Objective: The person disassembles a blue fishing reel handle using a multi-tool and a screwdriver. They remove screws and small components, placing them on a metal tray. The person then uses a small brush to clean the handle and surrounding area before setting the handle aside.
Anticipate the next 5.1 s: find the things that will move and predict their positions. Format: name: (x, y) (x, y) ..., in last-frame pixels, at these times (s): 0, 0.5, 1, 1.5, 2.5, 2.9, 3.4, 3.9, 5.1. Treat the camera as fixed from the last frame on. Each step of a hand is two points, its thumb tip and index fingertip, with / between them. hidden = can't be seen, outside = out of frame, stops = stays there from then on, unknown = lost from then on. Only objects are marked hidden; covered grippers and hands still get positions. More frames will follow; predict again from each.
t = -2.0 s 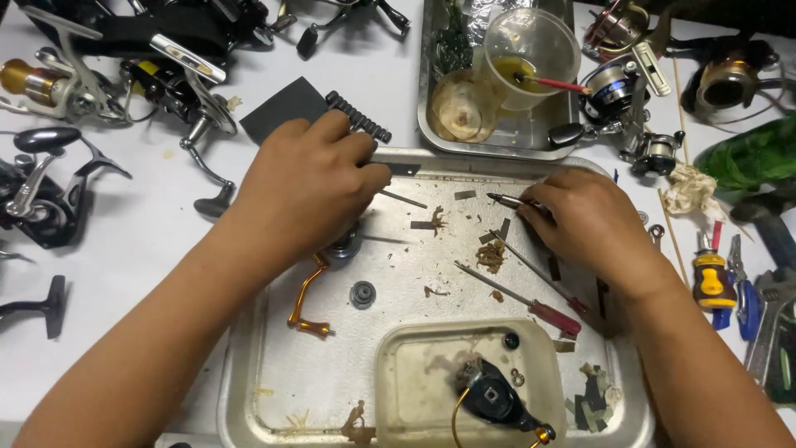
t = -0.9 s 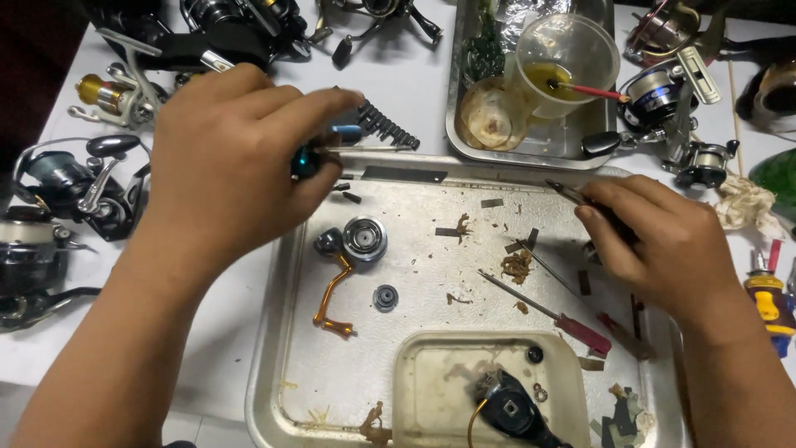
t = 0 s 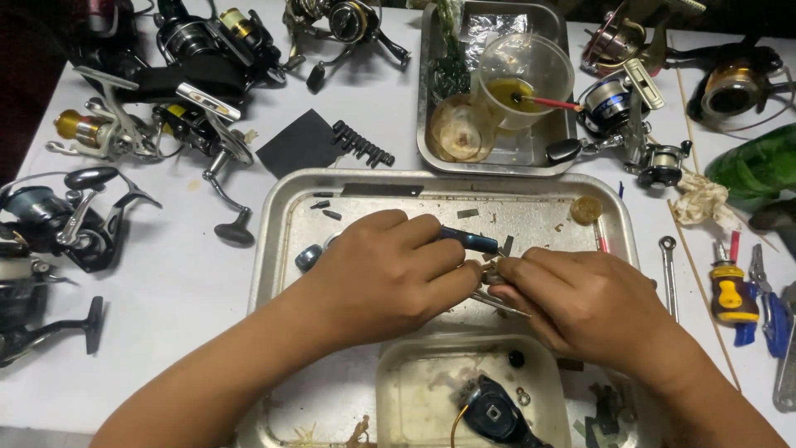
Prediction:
blue fishing reel body: (442, 253) (268, 188) (275, 198) (291, 198) (393, 247) (403, 249) (397, 248) (410, 211) (410, 211)
silver multi-tool: (500, 268) (521, 254) (519, 249) (518, 252) (563, 229) (565, 229) (565, 228) (573, 241) (528, 262)
small black screwdriver bit: (332, 214) (332, 214) (332, 214) (332, 214) (332, 214) (332, 214) (332, 214) (331, 211) (497, 253)
left hand: (455, 256)/(449, 275) (260, 196)/(265, 213) (284, 199)/(291, 220) (307, 205)/(315, 214) (423, 270)/(452, 236) (408, 276)/(438, 246) (432, 294)/(447, 245) (317, 219)/(332, 210) (486, 259)/(487, 248)
right hand: (501, 291)/(505, 272) (524, 269)/(529, 253) (523, 266)/(525, 250) (524, 267)/(528, 252) (563, 246)/(567, 231) (566, 242)/(574, 234) (565, 239)/(570, 229) (559, 243)/(556, 233) (519, 268)/(522, 254)

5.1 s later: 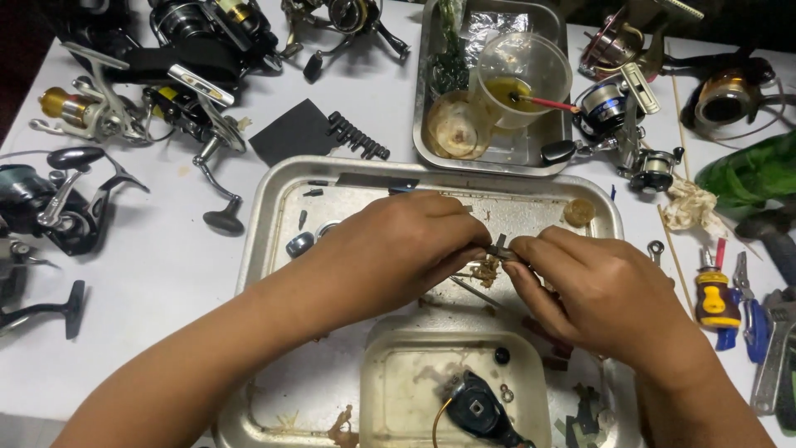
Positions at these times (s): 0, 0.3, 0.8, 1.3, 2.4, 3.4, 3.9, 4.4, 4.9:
blue fishing reel body: (403, 205) (403, 205) (403, 254) (407, 235) (380, 159) (372, 192) (382, 222) (387, 238) (387, 247)
silver multi-tool: (522, 261) (518, 266) (546, 263) (582, 245) (557, 287) (566, 310) (525, 330) stops
small black screwdriver bit: (493, 251) (495, 247) (498, 241) (534, 212) (507, 190) (476, 235) (421, 277) (414, 274) (414, 278)
left hand: (482, 256)/(482, 245) (488, 266)/(490, 258) (407, 292)/(413, 237) (409, 271)/(415, 227) (400, 192)/(409, 145) (382, 233)/(410, 201) (397, 269)/(404, 225) (407, 279)/(414, 242) (409, 293)/(431, 253)
right hand: (513, 266)/(517, 253) (512, 271)/(516, 257) (528, 268)/(534, 255) (562, 247)/(567, 248) (540, 228)/(515, 202) (550, 313)/(518, 265) (499, 332)/(469, 270) (497, 333)/(458, 283) (499, 328)/(451, 296)

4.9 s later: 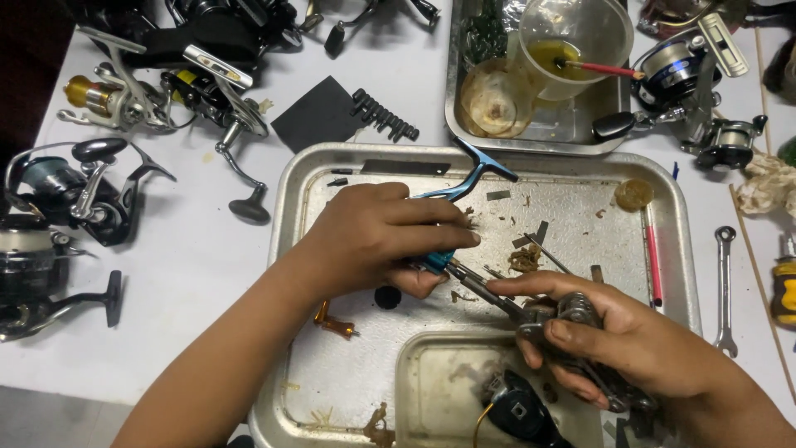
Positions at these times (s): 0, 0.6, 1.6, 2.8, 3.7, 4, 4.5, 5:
silver multi-tool: (572, 331) (577, 343) (574, 340) (574, 338) (568, 323) (558, 322) stops
left hand: (448, 285)/(472, 242) (474, 305)/(463, 249) (479, 305)/(457, 255) (472, 304)/(458, 254) (449, 259)/(454, 252) (451, 259)/(445, 252) (452, 269)/(436, 247) (447, 266)/(432, 250)
right hand: (549, 324)/(492, 287) (560, 306)/(500, 286) (556, 302)/(491, 282) (544, 314)/(484, 282) (522, 332)/(474, 286) (518, 336)/(477, 281) (520, 329)/(477, 279) (515, 325)/(469, 275)

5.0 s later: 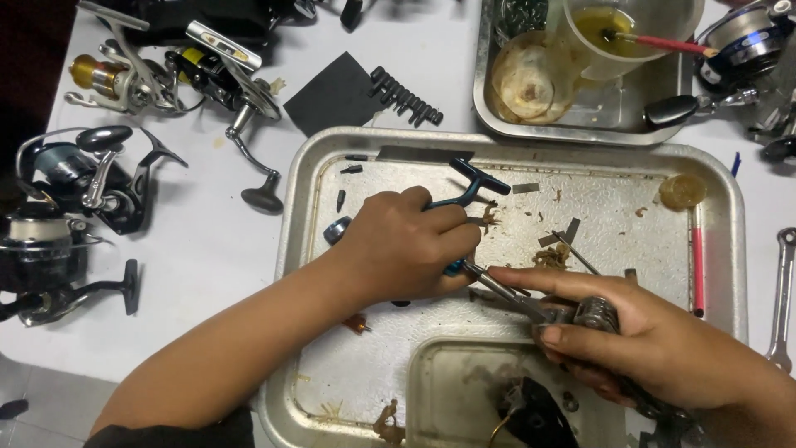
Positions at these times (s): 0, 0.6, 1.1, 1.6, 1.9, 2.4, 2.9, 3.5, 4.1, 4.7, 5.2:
silver multi-tool: (587, 326) (580, 324) (571, 332) (571, 334) (562, 344) (565, 347) (562, 317) (556, 332) (546, 295) (572, 287) (553, 290)
left hand: (467, 260)/(452, 245) (464, 260)/(448, 247) (457, 259)/(446, 249) (463, 264)/(454, 251) (462, 258)/(455, 246) (466, 257)/(453, 247) (455, 243)/(454, 238) (452, 251)/(444, 236) (453, 250)/(443, 234) (453, 251)/(440, 231) (453, 235)/(450, 228)
right hand: (541, 331)/(491, 271) (534, 329)/(483, 273) (528, 332)/(480, 272) (536, 341)/(480, 264) (541, 342)/(479, 254) (519, 351)/(484, 260) (527, 327)/(492, 267) (530, 327)/(482, 257) (530, 323)/(480, 261) (558, 273)/(478, 252) (566, 285)/(475, 255)

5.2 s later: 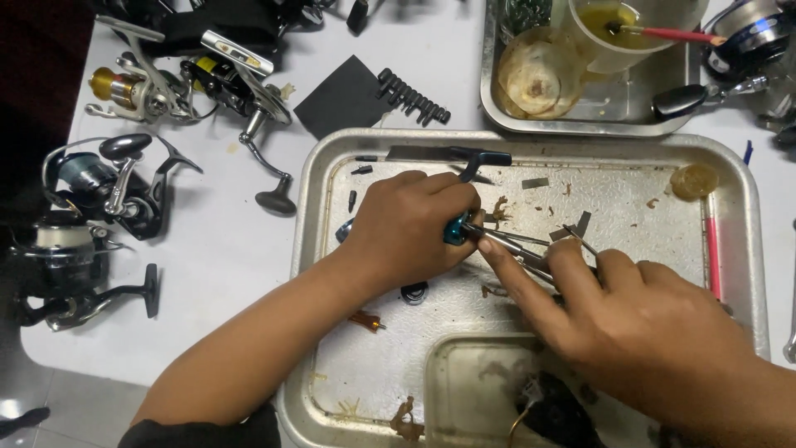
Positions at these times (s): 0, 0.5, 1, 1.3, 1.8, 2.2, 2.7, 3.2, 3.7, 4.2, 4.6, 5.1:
blue fishing reel body: (453, 221) (452, 224) (452, 225) (452, 225) (447, 226) (447, 224) (445, 226) (446, 227) (449, 225) (448, 222) (451, 215) (412, 218)
silver multi-tool: (572, 280) (569, 330) (579, 308) (580, 303) (572, 294) (598, 316) (607, 318) (576, 294) (582, 304) (563, 282) (583, 349) (693, 237)
small black screwdriver bit: hidden hidden hidden hidden hidden hidden hidden hidden hidden hidden (486, 253) (627, 162)
left hand: (468, 229)/(465, 222) (468, 224)/(468, 223) (474, 220)/(467, 224) (478, 215)/(467, 223) (467, 218)/(461, 234) (467, 218)/(457, 233) (447, 215)/(453, 232) (439, 211)/(453, 233) (455, 216)/(457, 230) (465, 223)/(457, 226) (476, 201)/(463, 210) (474, 224)/(440, 217)
right hand: (585, 275)/(491, 247) (531, 335)/(492, 249) (532, 316)/(490, 235) (537, 314)/(488, 241) (545, 303)/(491, 258) (558, 279)/(490, 257) (576, 278)/(491, 261) (557, 290)/(493, 261) (555, 304)/(492, 251) (540, 326)/(494, 253) (549, 342)/(511, 266) (641, 245)/(665, 181)

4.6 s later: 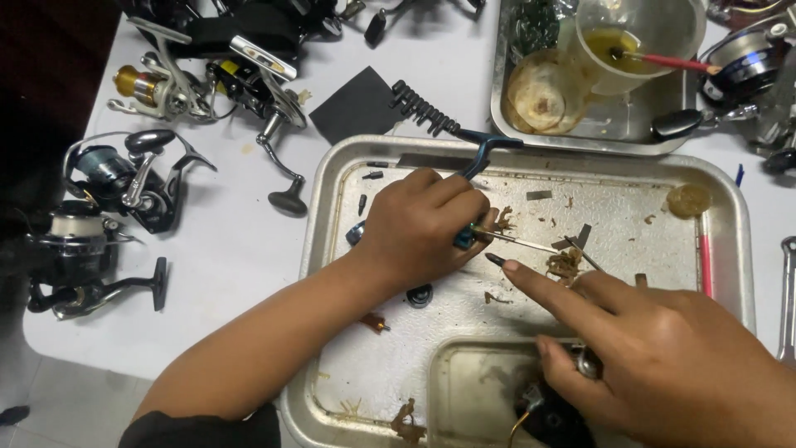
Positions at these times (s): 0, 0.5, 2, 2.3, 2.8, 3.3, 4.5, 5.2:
blue fishing reel body: (460, 221) (427, 221) (423, 211) (424, 210) (424, 208) (422, 200) (399, 194) (457, 210)
silver multi-tool: (585, 355) (688, 252) (670, 249) (675, 240) (690, 260) stops
small black screwdriver bit: (494, 259) (628, 179) (605, 189) stops
left hand: (484, 210)/(473, 218) (486, 229)/(453, 221) (474, 229)/(451, 212) (474, 228)/(452, 211) (475, 223)/(452, 209) (466, 205)/(444, 199) (440, 192)/(427, 196) (489, 240)/(479, 192)
right hand: (551, 348)/(516, 272) (640, 258)/(663, 199) (614, 273)/(653, 209) (633, 258)/(671, 200) (730, 207)/(743, 179) outside outside outside

